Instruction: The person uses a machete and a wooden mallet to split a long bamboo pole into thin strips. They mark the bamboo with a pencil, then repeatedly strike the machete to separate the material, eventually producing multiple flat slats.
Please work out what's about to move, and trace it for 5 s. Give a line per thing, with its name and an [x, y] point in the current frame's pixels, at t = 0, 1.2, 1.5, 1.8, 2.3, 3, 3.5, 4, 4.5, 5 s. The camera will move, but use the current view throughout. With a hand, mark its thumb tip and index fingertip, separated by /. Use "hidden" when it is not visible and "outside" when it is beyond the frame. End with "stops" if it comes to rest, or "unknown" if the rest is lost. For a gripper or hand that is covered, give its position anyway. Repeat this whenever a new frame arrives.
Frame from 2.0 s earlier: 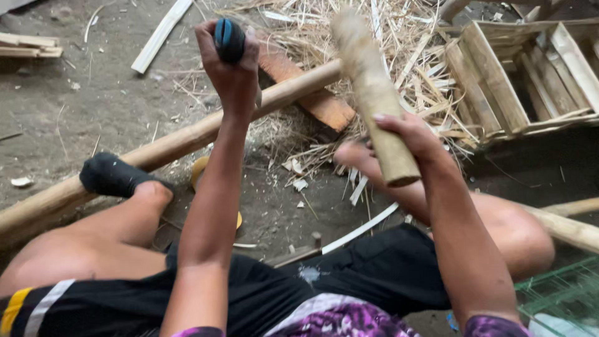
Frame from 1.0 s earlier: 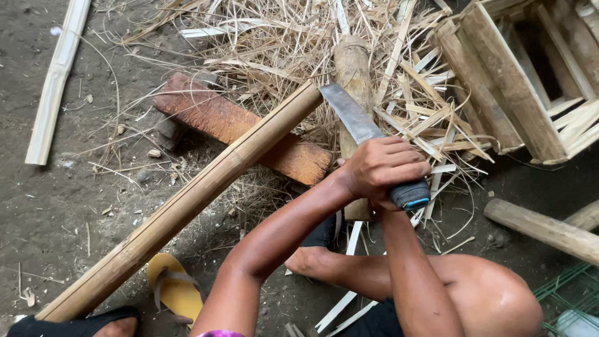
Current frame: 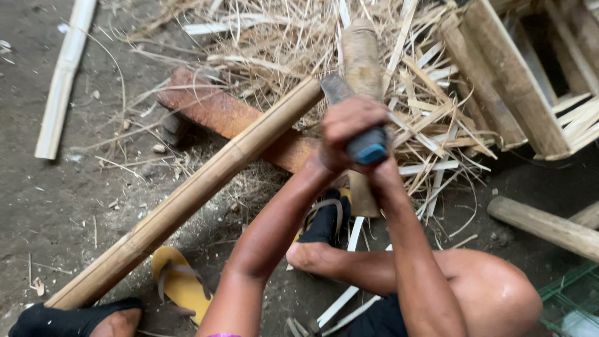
machete with black and blue handle: [348, 112] [271, 76] [192, 146] [235, 113] [184, 145] [139, 170] [328, 202] [343, 194] [317, 187] [317, 147]
wooden club mallet: [363, 103] [319, 139] [457, 86] [286, 172] [507, 62] [279, 185] [329, 180] [334, 174] [399, 150] [323, 178]
long bamboo pole: [183, 195] [141, 245] [150, 247] [135, 270] [146, 247] [113, 292] [132, 281] [132, 281] [132, 281] [135, 272]
left hand: [388, 133]/[390, 113] [296, 58]/[288, 60] [151, 132]/[149, 122] [251, 69]/[245, 75] [140, 120]/[136, 112] [96, 126]/[108, 123] [386, 247]/[383, 230] [390, 247]/[398, 230] [354, 214]/[351, 202] [334, 140]/[325, 128]
right hand: [354, 163]/[370, 150] [325, 174]/[335, 140] [419, 109]/[428, 93] [299, 207]/[312, 164] [423, 92]/[438, 86] [292, 241]/[305, 198] [387, 245]/[390, 218] [348, 164]/[370, 150] [384, 176]/[402, 158] [328, 215]/[340, 173]

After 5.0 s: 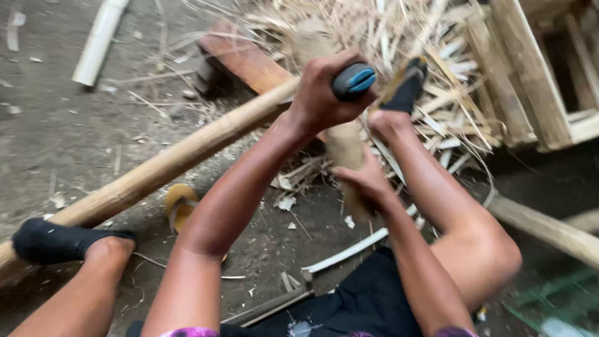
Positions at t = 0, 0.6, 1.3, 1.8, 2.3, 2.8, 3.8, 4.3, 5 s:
machete with black and blue handle: [344, 84] [273, 77] [234, 67] [162, 102] [158, 108] [291, 160] [360, 124] [318, 94] [245, 124]
wooden club mallet: [339, 131] [289, 137] [352, 95] [461, 66] [380, 95] [356, 124] [349, 120] [449, 63] [278, 153]
long bamboo pole: [154, 170] [128, 178] [142, 190] [137, 188] [151, 176] [155, 178] [179, 151] [179, 151] [146, 189]
left hand: [362, 79]/[356, 64] [306, 66]/[298, 62] [217, 27]/[219, 33] [104, 68]/[119, 68] [93, 80]/[108, 91] [367, 190]/[360, 177] [402, 174]/[406, 161] [368, 84]/[361, 70] [258, 118]/[252, 112]
right hand: [338, 167]/[355, 130] [288, 174]/[301, 148] [334, 129]/[345, 116] [399, 87]/[398, 93] [362, 150]/[371, 130] [356, 161]/[359, 146] [361, 114]/[365, 102] [386, 138]/[389, 123] [286, 189]/[294, 156]

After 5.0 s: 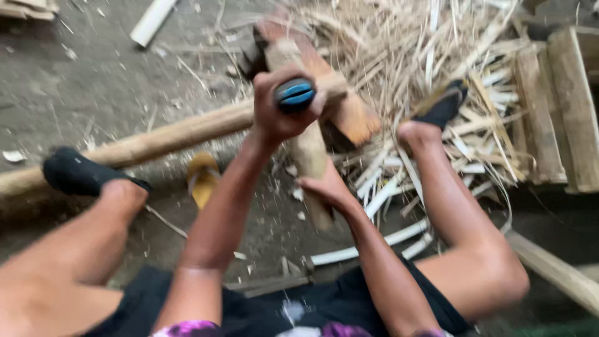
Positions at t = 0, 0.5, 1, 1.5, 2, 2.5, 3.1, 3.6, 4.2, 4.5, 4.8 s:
machete with black and blue handle: [294, 95] [264, 45] [240, 35] [426, 144] [430, 128] [432, 124] [434, 67] [281, 44] [257, 45] [234, 29] [314, 128]
wooden club mallet: [304, 136] [415, 98] [352, 109] [405, 140] [400, 131] [401, 127] [409, 113] [549, 81] [395, 91] [321, 109] [387, 111]
long bamboo pole: [168, 139] [183, 137] [179, 125] [211, 124] [211, 124] [211, 124] [211, 124] [187, 119] [171, 118] [174, 107] [200, 107]
left hand: [309, 93]/[304, 86] outside/[243, 2] outside [449, 221]/[474, 197] [458, 191]/[478, 170] [462, 183]/[479, 162] [483, 56]/[478, 44] [262, 11]/[271, 4] [250, 17]/[259, 19] [266, 14]/[257, 11] [372, 157]/[370, 144]
right hand: [305, 173]/[318, 143] [389, 150]/[394, 133] [345, 161]/[355, 142] [448, 170]/[456, 172] [439, 215]/[456, 194] [446, 194]/[456, 172] [406, 143]/[431, 117] [475, 103]/[483, 97] [329, 137]/[347, 102] [313, 162]/[331, 134] [371, 150]/[385, 129]

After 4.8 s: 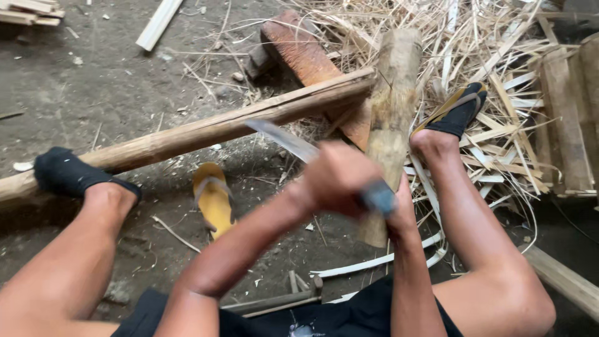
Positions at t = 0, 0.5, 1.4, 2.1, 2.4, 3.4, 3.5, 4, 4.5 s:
machete with black and blue handle: [314, 159] [414, 152] [400, 127] [256, 77] [293, 58] [336, 153] [341, 163] [402, 183] [403, 183]
wooden club mallet: [389, 136] [382, 147] [531, 126] [466, 96] [328, 133] [402, 138] [404, 140] [388, 165] [388, 158]
long bamboo pole: [183, 139] [183, 139] [183, 139] [179, 135] [171, 143] [201, 154] stops
left hand: [373, 188]/[371, 176] [447, 214]/[456, 200] [457, 160]/[452, 145] [251, 54]/[250, 46] [325, 51]/[313, 40] unknown
right hand: [374, 176]/[388, 153] [408, 142]/[416, 124] [471, 156]/[476, 148] [370, 150]/[387, 128] [324, 178]/[333, 157] [384, 186]/[396, 165] [389, 180]/[402, 159] [396, 154]/[411, 135] [399, 153]/[412, 133]

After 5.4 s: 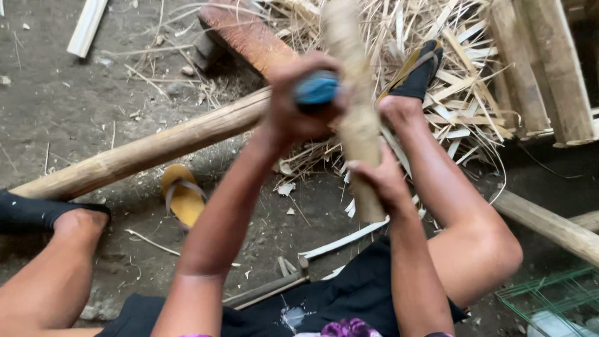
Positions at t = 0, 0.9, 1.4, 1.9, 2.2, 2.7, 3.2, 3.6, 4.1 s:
machete with black and blue handle: [314, 92] hidden hidden [349, 137] [347, 138] [349, 140] [350, 142] [349, 141] [331, 130]
wooden club mallet: [358, 112] [496, 100] [342, 99] [341, 135] [336, 131] [337, 131] [334, 128] [332, 126] [384, 99]
long bamboo pole: [164, 142] hidden hidden [152, 137] stops
right hand: [353, 165]/[364, 133] [392, 125]/[401, 96] [335, 148]/[343, 131] [358, 106]/[365, 95] [375, 119]/[377, 112] [390, 129]/[388, 125] [384, 174]/[384, 168] [385, 171]/[383, 166] [345, 156]/[362, 122]

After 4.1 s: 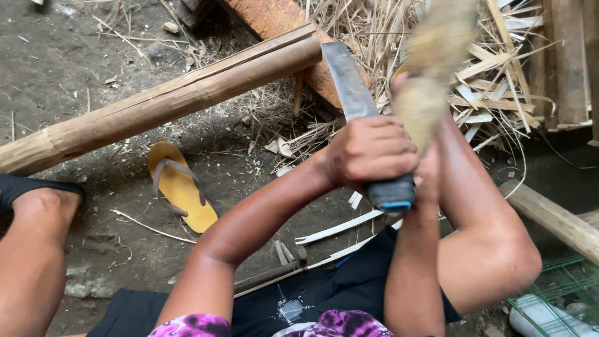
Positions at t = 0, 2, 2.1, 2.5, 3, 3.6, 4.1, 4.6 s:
machete with black and blue handle: [363, 120] hidden hidden [387, 143] [392, 122] [463, 28] [213, 75] [157, 75]
wooden club mallet: [429, 84] [390, 73] [394, 83] [373, 113] [375, 100] [368, 92] [441, 81] [356, 92]
long bamboo pole: [161, 105] hidden [163, 114] [163, 114] [163, 114] [163, 114] [145, 128] [106, 141]
right hand: [372, 146]/[397, 109] [373, 138]/[386, 112] [373, 133]/[387, 113] [392, 91]/[403, 79] [394, 88]/[409, 72] [363, 158]/[387, 110] [341, 156]/[357, 112] [307, 155]/[334, 120]

